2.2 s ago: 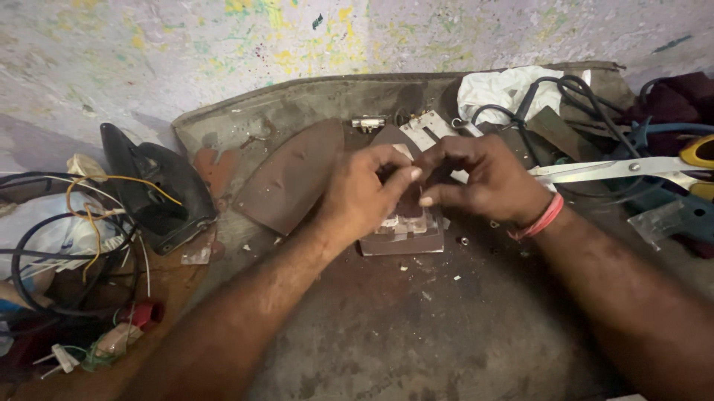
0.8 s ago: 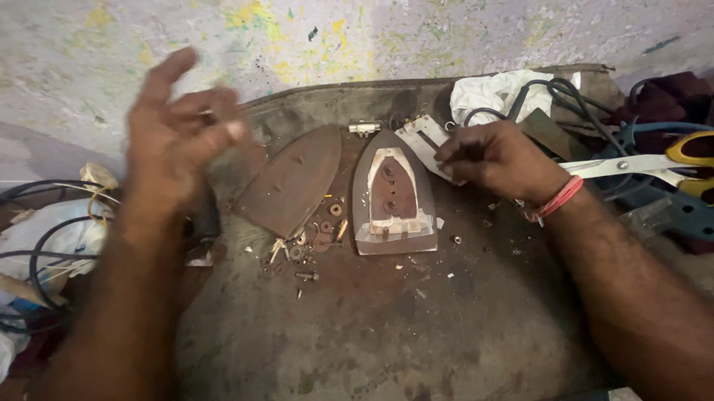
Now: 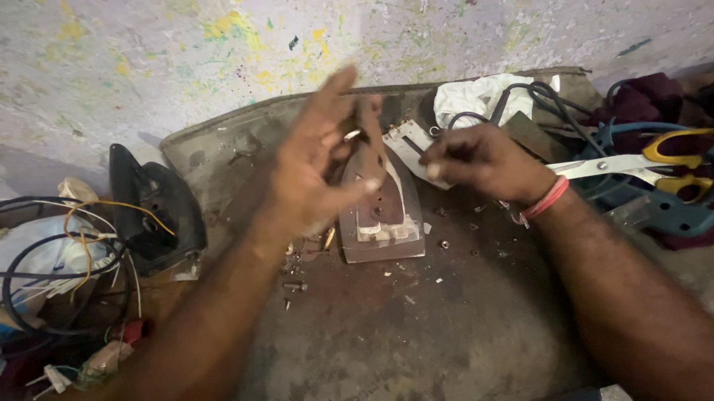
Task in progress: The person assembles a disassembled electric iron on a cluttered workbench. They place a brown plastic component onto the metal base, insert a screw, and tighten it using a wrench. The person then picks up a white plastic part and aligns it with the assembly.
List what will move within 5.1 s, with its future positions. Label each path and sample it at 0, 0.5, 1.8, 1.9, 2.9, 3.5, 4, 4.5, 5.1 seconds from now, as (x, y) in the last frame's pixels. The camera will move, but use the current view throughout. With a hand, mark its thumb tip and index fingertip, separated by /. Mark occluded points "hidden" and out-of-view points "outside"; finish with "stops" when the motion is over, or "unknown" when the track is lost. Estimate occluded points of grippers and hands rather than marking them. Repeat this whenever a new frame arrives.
brown slotted plate: (371, 145) (418, 149) (379, 195) (378, 196) (379, 197) (379, 198) (379, 179) (290, 154) (289, 170)
silver ring wrench: (437, 138) (437, 138) (437, 138) (437, 138) (437, 138) (437, 138) (437, 138) (437, 138) (460, 146)
left hand: (372, 182)/(353, 88) (419, 237)/(475, 194) (363, 193)/(356, 195) (364, 194)/(356, 196) (363, 196)/(352, 199) (363, 196)/(353, 201) (362, 179)/(356, 182) (264, 143)/(263, 143) (272, 159)/(262, 160)
right hand: (432, 173)/(426, 171) (437, 140)/(441, 171) (396, 193)/(393, 168) (397, 194)/(395, 169) (397, 195)/(391, 172) (409, 240)/(395, 179) (407, 224)/(393, 165) (479, 139)/(488, 128) (471, 159)/(469, 148)

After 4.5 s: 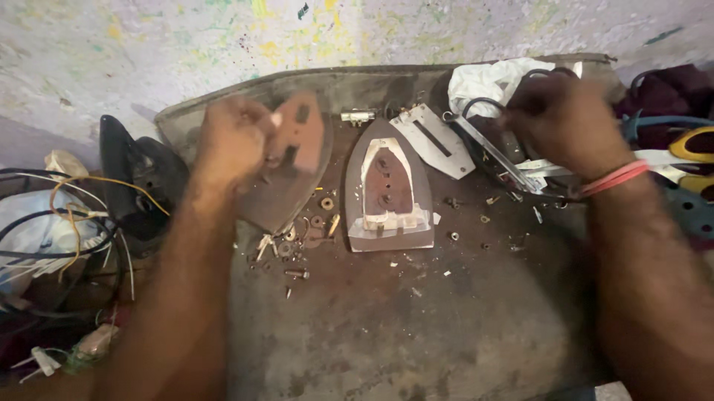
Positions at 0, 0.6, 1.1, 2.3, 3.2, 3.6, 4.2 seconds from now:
brown slotted plate: (297, 134) (295, 150) stops
silver ring wrench: (493, 153) (482, 130) (442, 170) (413, 165) (420, 92) (410, 145) (409, 164)
left hand: (269, 121)/(269, 121) (278, 139)/(267, 139) (381, 195)/(378, 130) (381, 215)/(378, 150) stops
right hand: (499, 124)/(509, 112) (488, 145)/(487, 133) (436, 168)/(428, 156) (431, 190)/(425, 168) (409, 125)/(399, 106) (450, 157)/(423, 123) (441, 188)/(416, 140)

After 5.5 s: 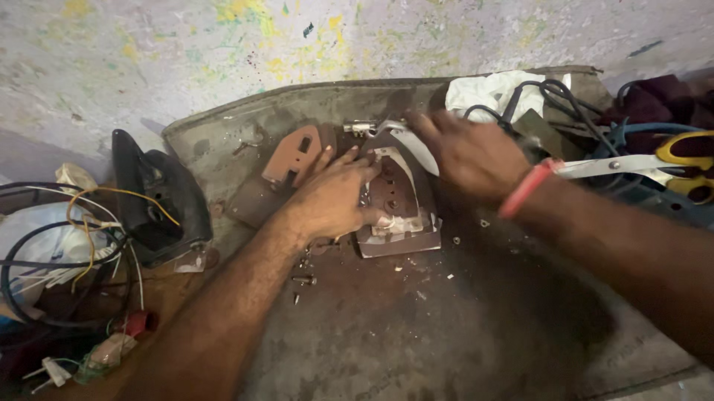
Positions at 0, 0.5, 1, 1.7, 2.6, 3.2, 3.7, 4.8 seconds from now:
silver ring wrench: (415, 145) (425, 207) (416, 213) (467, 227) (399, 148) (363, 135) (417, 189) (409, 207)
right hand: (442, 145)/(422, 116) (466, 235)/(422, 188) (457, 247)/(435, 216) (461, 232)/(449, 218) (401, 136)/(378, 103) (364, 166)/(358, 143) (453, 208)/(431, 169) (425, 229)/(432, 212)

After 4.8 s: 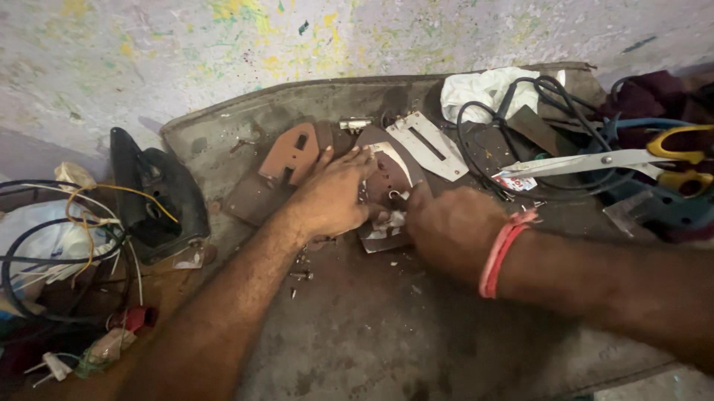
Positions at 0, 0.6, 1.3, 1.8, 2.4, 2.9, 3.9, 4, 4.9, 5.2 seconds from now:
silver ring wrench: (406, 202) (401, 136) (492, 164) (489, 178) stops
left hand: (377, 214)/(370, 155) (385, 215)/(367, 162) (390, 187)/(399, 179) (386, 200)/(391, 196) (396, 198)/(391, 185) (390, 200)/(391, 198) (398, 203)/(385, 196) (397, 203)/(388, 190) (393, 205)/(387, 194) (400, 202)/(386, 188)
right hand: (422, 223)/(429, 206) (403, 162)/(381, 141) (500, 141)/(499, 135) (482, 117)/(485, 107) (469, 125)/(475, 115) stops

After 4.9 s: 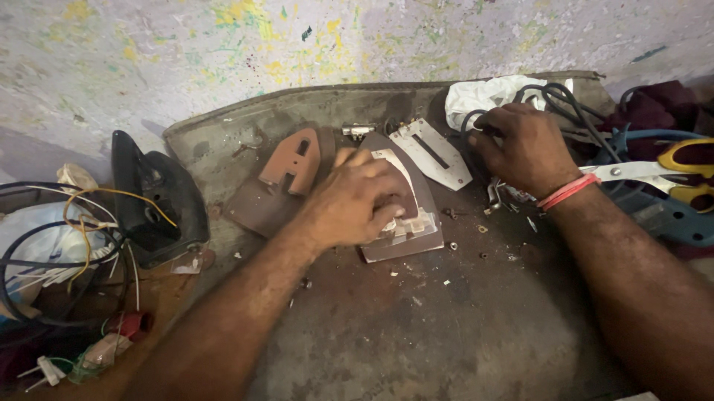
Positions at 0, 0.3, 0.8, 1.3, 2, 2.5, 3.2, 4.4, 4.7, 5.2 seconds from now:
silver ring wrench: (492, 194) (492, 194) (492, 194) (492, 194) (495, 193) (496, 190) (532, 122) stops
small rusty screw: hidden hidden hidden hidden hidden hidden (407, 171) hidden hidden (451, 208)
left hand: (397, 216)/(392, 205) (405, 213)/(391, 198) (403, 219)/(395, 197) (398, 217)/(399, 199) (403, 212)/(395, 199) (403, 212)/(391, 198) (409, 174)/(403, 175) (390, 174)/(387, 167) stops
right hand: (473, 139)/(482, 129) (472, 140)/(482, 130) (473, 139)/(482, 128) (475, 140)/(482, 129) (477, 138)/(484, 130) (476, 136)/(484, 127) (443, 166)/(448, 132) (452, 200)/(446, 192) (448, 190)/(447, 183) (458, 159)/(454, 147)

